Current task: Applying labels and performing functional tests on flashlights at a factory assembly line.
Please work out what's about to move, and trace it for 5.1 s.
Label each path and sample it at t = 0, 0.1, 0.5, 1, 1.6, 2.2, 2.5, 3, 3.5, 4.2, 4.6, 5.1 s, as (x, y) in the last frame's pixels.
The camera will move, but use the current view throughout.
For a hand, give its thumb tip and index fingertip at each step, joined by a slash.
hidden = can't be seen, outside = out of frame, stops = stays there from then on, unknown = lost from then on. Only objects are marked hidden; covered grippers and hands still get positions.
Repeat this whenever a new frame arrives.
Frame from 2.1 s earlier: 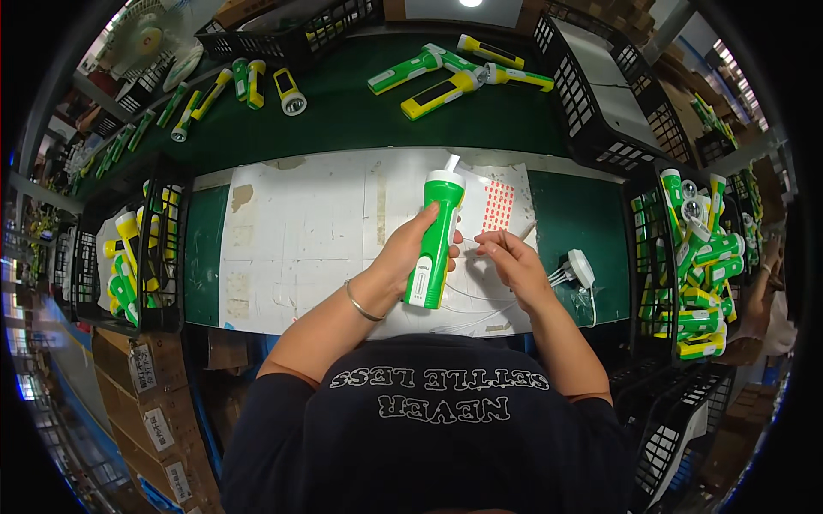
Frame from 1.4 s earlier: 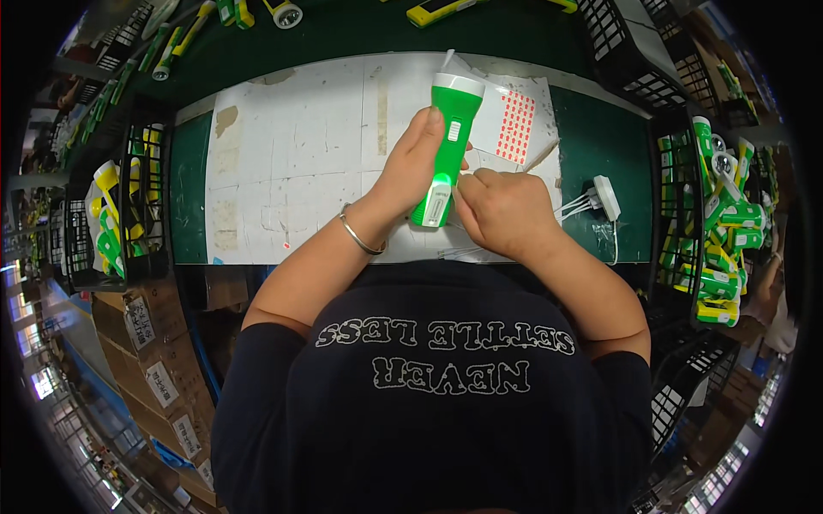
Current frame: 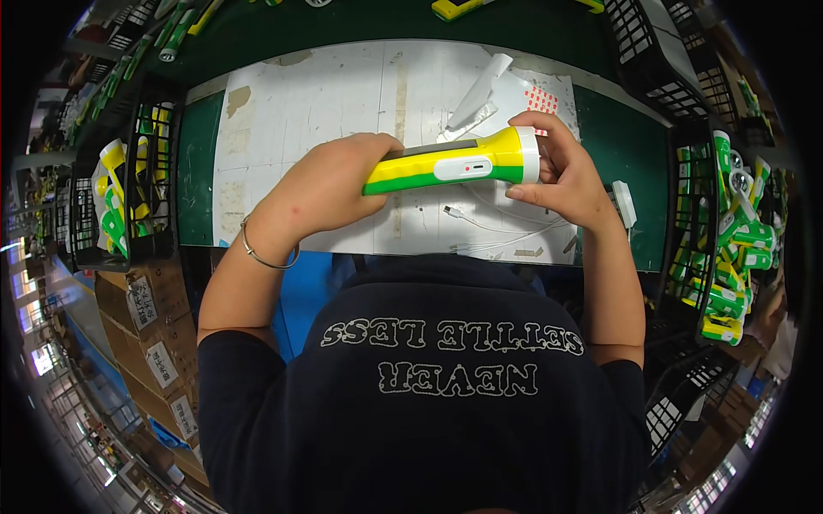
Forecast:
green and yellow flashlight: (453, 164) (456, 171) (469, 189) (462, 198) (466, 214) (460, 213) (457, 209) (447, 175) (451, 167) (463, 185) (462, 182) (453, 188)
left hand: (384, 194)/(395, 155) (408, 215)/(417, 169) (464, 232)/(468, 178) (456, 234)/(467, 195) (487, 250)/(503, 222) (478, 243)/(497, 225) (472, 225)/(490, 219) (448, 146)/(477, 156) (451, 127)/(477, 146) (485, 182)/(478, 163) (455, 207)/(459, 163) (459, 214)/(459, 174)
right hand: (510, 199)/(513, 125) (507, 203)/(506, 123) (504, 141)/(502, 143) (505, 146)/(497, 145) (514, 140)/(494, 153) (507, 139)/(497, 144) (493, 122)/(485, 144) (570, 129)/(528, 140) (566, 152)/(529, 165) (530, 150)/(517, 125) (521, 204)/(516, 140) (501, 208)/(505, 153)

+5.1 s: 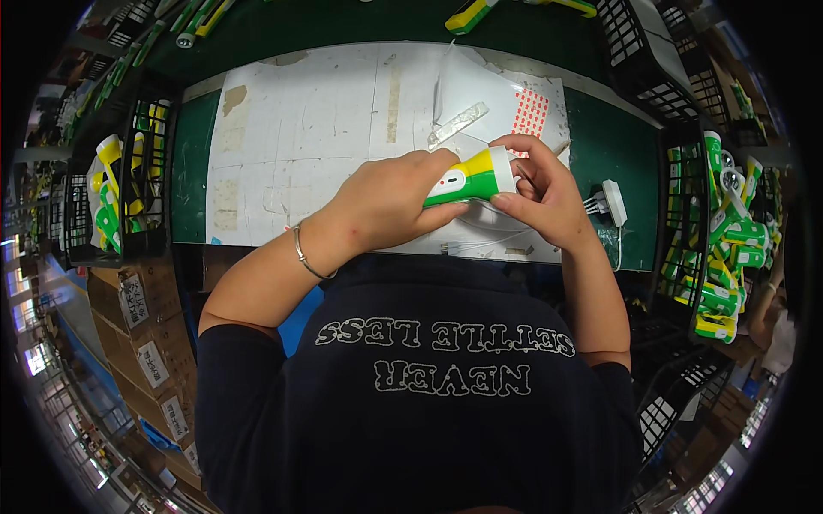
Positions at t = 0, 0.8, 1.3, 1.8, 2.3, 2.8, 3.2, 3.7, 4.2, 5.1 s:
green and yellow flashlight: (444, 185) (441, 153) (455, 146) (456, 145) (414, 118) (426, 126) (475, 146) (737, 178) (740, 184) hidden
green and yellow flashlight: (472, 14) (472, 14) (472, 14) (472, 14) (472, 14) (472, 14) (472, 14) (472, 14) (472, 14) (467, 99)
white charging cable: (495, 225) (479, 204) (515, 192) (515, 191) (485, 199) stops
left hand: (450, 211)/(450, 172) (415, 214)/(420, 164) (445, 194)/(438, 147) (447, 184)/(439, 135) (385, 99)/(469, 133) (393, 109)/(472, 142) (477, 197)/(469, 132) (453, 182)/(460, 145) (457, 178)/(462, 146) (455, 48)/(485, 64)
right hand: (491, 204)/(495, 150) (468, 181)/(481, 133) (491, 159)/(488, 158) (487, 156)/(485, 157) (488, 170)/(485, 172) (492, 169)/(481, 157) (462, 204)/(476, 141) (718, 197)/(719, 216) (735, 172)/(751, 183) (461, 165)/(455, 125)

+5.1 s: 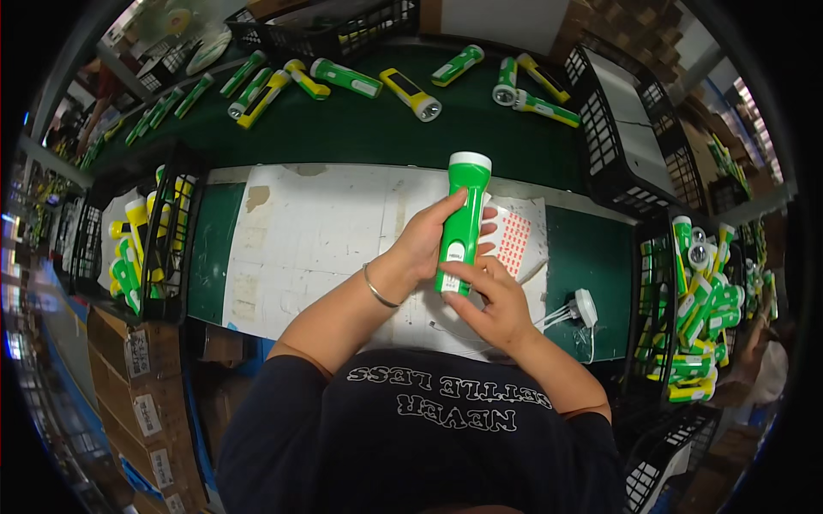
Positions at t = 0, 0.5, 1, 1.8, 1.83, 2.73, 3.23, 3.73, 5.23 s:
green and yellow flashlight: (462, 224) (446, 257) (459, 262) (439, 272) (440, 277) (436, 278) (438, 275) (461, 261) (451, 324)
white charging cable: (473, 313) (473, 313) (473, 313) (473, 313) (473, 313) (473, 318) (484, 295) (507, 311) (496, 335)
left hand: (454, 189)/(478, 199) (453, 227)/(472, 241) (462, 241)/(473, 246) (464, 278)/(457, 254) (465, 286)/(457, 259) (412, 327)/(426, 276) (392, 320)/(437, 266) (448, 308)/(451, 253) (436, 367)/(480, 347)
right hand: (453, 296)/(450, 263) (490, 312)/(489, 300) (466, 308)/(475, 308) (487, 275)/(500, 283) (491, 273)/(499, 275) (456, 300)/(465, 268) (471, 285)/(471, 275) (489, 283)/(485, 282) (493, 291)/(483, 280)

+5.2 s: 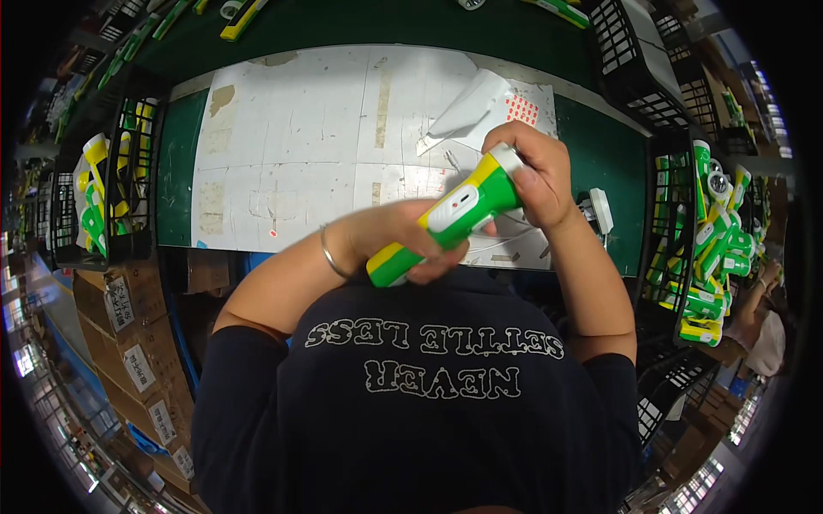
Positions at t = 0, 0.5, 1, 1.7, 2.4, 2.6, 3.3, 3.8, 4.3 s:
green and yellow flashlight: (447, 216) (470, 185) (463, 205) (469, 194) (432, 181) (430, 170) (464, 176) (472, 176) (490, 162)
left hand: (434, 258)/(487, 237) (456, 224)/(459, 168) (469, 249)/(472, 211) (478, 211)/(481, 188) (432, 143)/(463, 159) (432, 131)/(461, 149) (441, 201)/(455, 158) (392, 191)/(399, 153) (409, 175)/(419, 126)
right hand: (504, 162)/(490, 152) (517, 137)/(502, 135) (510, 146)/(499, 147) (514, 133)/(502, 149) (534, 131)/(518, 123) (523, 159)/(506, 154) (517, 208)/(520, 140) (548, 223)/(560, 148) (548, 207)/(570, 145)

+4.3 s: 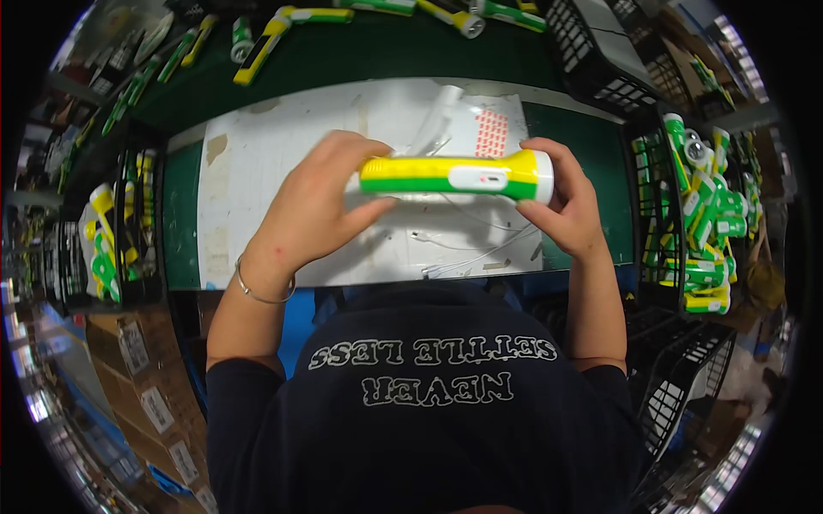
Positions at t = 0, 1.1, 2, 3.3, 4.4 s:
green and yellow flashlight: (457, 177) (719, 197) (715, 185) hidden hidden
green and yellow flashlight: (450, 15) (450, 15) (450, 15) (416, 169) (400, 162)
left hand: (382, 203)/(383, 158) (375, 170)/(382, 132) (381, 154)/(388, 121) (410, 114)/(432, 114) (356, 116)/(403, 128)
right hand: (515, 207)/(526, 144) (696, 205)/(726, 207) (730, 190)/(734, 220) (484, 75)/(464, 95) (428, 255)/(446, 247)

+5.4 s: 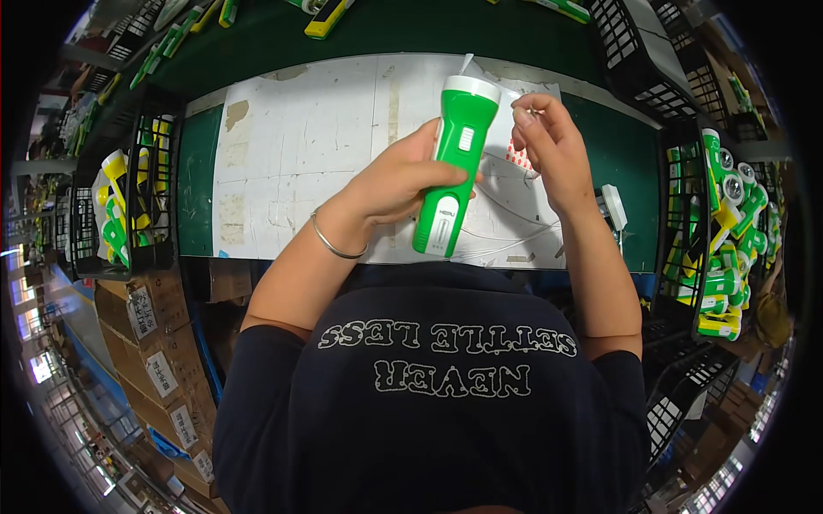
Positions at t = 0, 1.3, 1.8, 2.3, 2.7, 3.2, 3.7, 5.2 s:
green and yellow flashlight: (455, 167) (432, 175) (455, 165) (443, 134) (401, 137) (431, 131) (480, 118) hidden
white charging cable: (508, 208) (493, 193) (511, 193) (509, 195) (490, 197) stops
left hand: (462, 162)/(476, 133) (435, 215)/(434, 157) (453, 202)/(450, 138) (443, 168)/(422, 109) (392, 112)/(458, 118) (415, 120)/(438, 102) (482, 183)/(476, 110) (451, 73)/(449, 60)
right hand: (516, 115)/(513, 116) (461, 170)/(472, 161) (488, 170)/(484, 165) (482, 172)/(481, 172) (491, 178)/(488, 170) (486, 202)/(481, 162) (487, 195)/(500, 166) (520, 53)/(552, 62)

